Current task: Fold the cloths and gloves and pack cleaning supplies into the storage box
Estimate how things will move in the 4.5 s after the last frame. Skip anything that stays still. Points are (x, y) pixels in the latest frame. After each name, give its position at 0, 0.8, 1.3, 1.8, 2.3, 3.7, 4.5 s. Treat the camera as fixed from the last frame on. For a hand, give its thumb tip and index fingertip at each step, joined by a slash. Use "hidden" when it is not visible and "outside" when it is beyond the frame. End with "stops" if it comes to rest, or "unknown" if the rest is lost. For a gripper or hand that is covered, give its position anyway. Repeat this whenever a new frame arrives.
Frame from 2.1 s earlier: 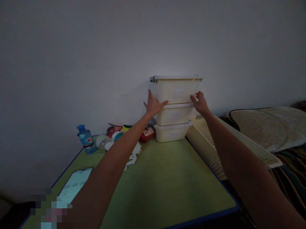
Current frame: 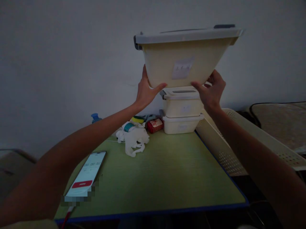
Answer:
cream plastic storage box: (183, 64) (157, 100) (165, 151) (165, 175) (165, 177) (161, 171) (161, 171)
white box lid with grey handle: (186, 36) (160, 64) (167, 123) (168, 146) (167, 149) (165, 145) (165, 145)
left hand: (166, 84)/(150, 60) (141, 115)/(122, 89) (146, 158)/(135, 143) (146, 182)/(135, 163) (147, 186)/(139, 165) (132, 142)/(128, 128) (132, 143)/(128, 128)
right hand: (191, 80)/(203, 68) (170, 114)/(186, 91) (176, 157)/(184, 143) (177, 180)/(184, 174) (178, 180)/(183, 175) (189, 135)/(185, 124) (196, 132)/(189, 126)

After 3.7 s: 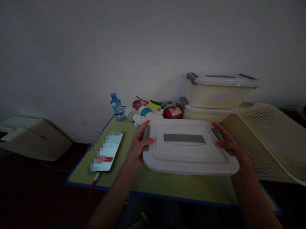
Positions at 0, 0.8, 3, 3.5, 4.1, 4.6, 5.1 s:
left hand: (156, 139)/(149, 120) (156, 140)/(148, 120) (152, 138)/(147, 122) (151, 138)/(147, 121) (148, 138)/(144, 122) (144, 134)/(142, 126) (144, 135)/(142, 128)
right hand: (216, 138)/(211, 123) (223, 135)/(213, 125) unknown

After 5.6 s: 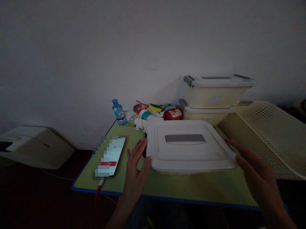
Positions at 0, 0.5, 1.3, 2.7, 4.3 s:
white box lid with grey handle: (187, 143) (187, 143) (201, 123) (224, 79) (221, 78)
left hand: (149, 154)/(147, 140) (155, 164)/(148, 142) (166, 149)/(156, 124) (204, 86)/(198, 79) (201, 79)/(197, 79)
right hand: (234, 153)/(229, 140) (225, 167)/(229, 146) (242, 149)/(256, 128) (254, 83)/(260, 79) (251, 84)/(259, 82)

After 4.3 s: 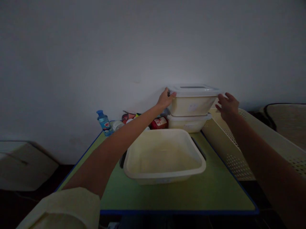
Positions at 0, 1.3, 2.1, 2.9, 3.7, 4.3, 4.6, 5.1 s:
cream plastic storage box: (164, 158) (164, 158) (160, 156) (158, 160) (151, 156) (151, 154) stops
left hand: (175, 91)/(174, 90) (134, 187)/(129, 158) (143, 180)/(138, 165) (140, 177)/(131, 162) (137, 175)/(127, 159) (134, 173)/(126, 156) stops
right hand: (218, 94)/(225, 92) (196, 174)/(190, 159) (181, 175)/(184, 175) (181, 174)/(184, 161) (174, 178)/(183, 156) (176, 173)/(182, 154) stops

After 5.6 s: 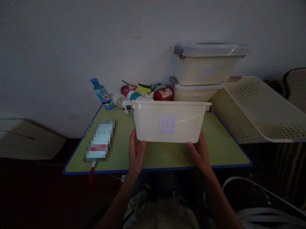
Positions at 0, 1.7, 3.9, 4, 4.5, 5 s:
cream plastic storage box: (169, 121) (214, 114) (217, 109) stops
crumpled white cloth: (140, 100) (140, 100) (147, 106) (147, 106) (148, 110) (144, 112)
left hand: (144, 139)/(137, 127) (184, 139)/(179, 119) (143, 110)/(141, 101) (140, 112)/(141, 106) (138, 113)/(140, 113) (143, 114)/(143, 109)
right hand: (187, 140)/(194, 124) (213, 133)/(224, 122) unknown

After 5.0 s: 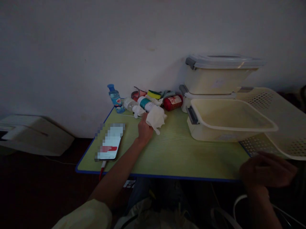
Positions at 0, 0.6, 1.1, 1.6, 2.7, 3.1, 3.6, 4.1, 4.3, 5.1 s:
crumpled white cloth: (156, 118) (159, 124) (168, 129) (179, 112) (177, 114) stops
crumpled white cloth: (138, 111) (138, 111) (138, 111) (138, 111) (140, 111) (139, 110) (141, 111) (158, 121) (159, 116) (152, 120)
left hand: (153, 120)/(153, 115) (155, 121)/(158, 119) (162, 126)/(167, 124) (154, 121)/(158, 119) (140, 117)/(144, 114) (149, 117)/(148, 108) (140, 118)/(145, 114) (154, 122)/(160, 118) (148, 117)/(155, 111) (138, 97)/(137, 96)
right hand: (247, 152)/(256, 156) (166, 135)/(164, 118) (171, 128)/(163, 122) (172, 126)/(168, 118) stops

